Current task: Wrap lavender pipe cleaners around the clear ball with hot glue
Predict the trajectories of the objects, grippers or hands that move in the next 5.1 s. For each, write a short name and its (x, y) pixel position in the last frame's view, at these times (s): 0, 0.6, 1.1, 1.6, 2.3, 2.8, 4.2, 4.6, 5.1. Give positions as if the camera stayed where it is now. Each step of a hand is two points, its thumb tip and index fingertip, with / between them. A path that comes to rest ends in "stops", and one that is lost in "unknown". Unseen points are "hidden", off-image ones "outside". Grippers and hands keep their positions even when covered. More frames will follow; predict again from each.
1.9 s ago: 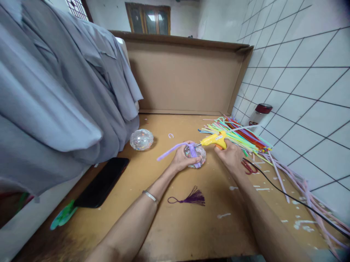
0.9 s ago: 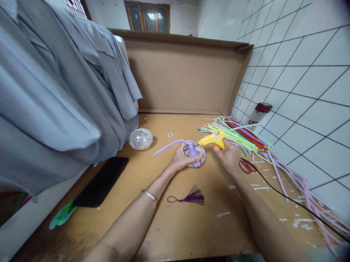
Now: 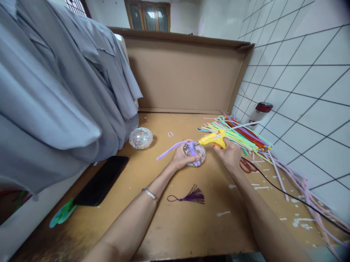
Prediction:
yellow hot glue gun: (214, 138) (214, 139) (213, 139) (214, 140) (214, 140) (214, 140) (215, 140) (218, 141) (218, 148)

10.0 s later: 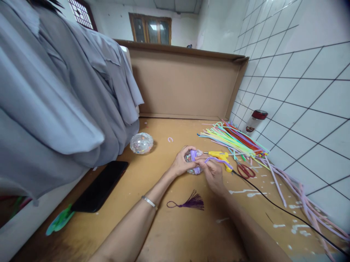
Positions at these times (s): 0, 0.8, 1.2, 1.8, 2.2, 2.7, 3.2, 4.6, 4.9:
dark purple tassel: (191, 203) (191, 203) (191, 203) (191, 203) (191, 203) (191, 203) (189, 206) (252, 196) (252, 196)
left hand: (197, 164)/(196, 151) (197, 163)/(196, 151) (198, 163)/(195, 153) (198, 163)/(197, 153) (201, 169)/(197, 152) (199, 168)/(197, 153) (199, 165)/(192, 151) (201, 170)/(196, 155) (200, 170)/(193, 150)
right hand: (201, 162)/(194, 163) (201, 161)/(194, 162) (201, 161)/(194, 160) (201, 161)/(195, 162) (200, 161)/(194, 163) (197, 164)/(191, 162) (183, 214)/(184, 207) (201, 158)/(195, 153) (202, 159)/(195, 153)

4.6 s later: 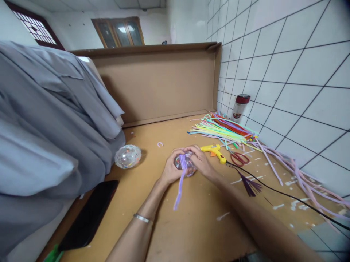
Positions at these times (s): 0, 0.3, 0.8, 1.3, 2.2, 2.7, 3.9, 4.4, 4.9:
right hand: (191, 157)/(184, 153) (192, 158)/(184, 154) (191, 156)/(189, 151) (188, 162)/(184, 161) (190, 161)/(185, 163) (188, 163)/(185, 165) stops

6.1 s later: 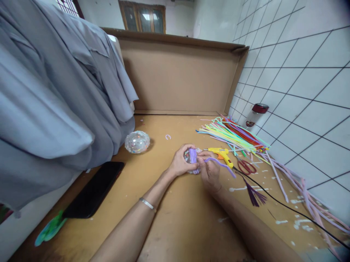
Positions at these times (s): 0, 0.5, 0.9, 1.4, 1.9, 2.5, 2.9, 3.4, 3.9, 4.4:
left hand: (198, 164)/(195, 150) (196, 164)/(193, 149) (196, 165)/(195, 150) (198, 165)/(196, 151) (202, 174)/(198, 149) (197, 167)/(197, 147) (197, 168)/(197, 148) (198, 166)/(196, 148) (200, 170)/(198, 150) (201, 175)/(202, 157)
right hand: (201, 159)/(196, 161) (199, 161)/(196, 163) (200, 162)/(196, 164) (201, 159)/(196, 161) (204, 159)/(198, 159) (200, 159)/(196, 157) (202, 158)/(197, 160) (201, 160)/(197, 162) (211, 158)/(205, 150) (206, 155)/(200, 152)

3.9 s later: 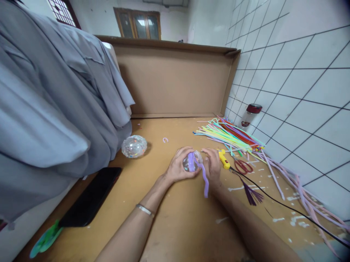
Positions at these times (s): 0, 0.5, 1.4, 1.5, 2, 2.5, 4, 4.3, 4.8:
clear ball with lavender pipe cleaner: (192, 162) (194, 164) (194, 165) (194, 164) (193, 161) (195, 163) (186, 156) stops
yellow hot glue gun: (223, 156) (223, 156) (223, 156) (223, 156) (223, 156) (223, 156) (216, 155) (216, 153) (217, 142)
left hand: (197, 172)/(195, 152) (198, 177)/(198, 158) (199, 176)/(197, 152) (200, 175)/(197, 152) (198, 171)/(195, 151) (200, 171)/(196, 152) (192, 160)/(184, 147) (192, 161)/(184, 147) (193, 163)/(186, 147)
right hand: (206, 159)/(200, 151) (202, 157)/(196, 153) (200, 156)/(195, 155) (200, 156)/(195, 155) (196, 161)/(196, 154) (196, 158)/(194, 154) (210, 150)/(211, 140) (213, 156)/(224, 153) (217, 149)/(224, 145)

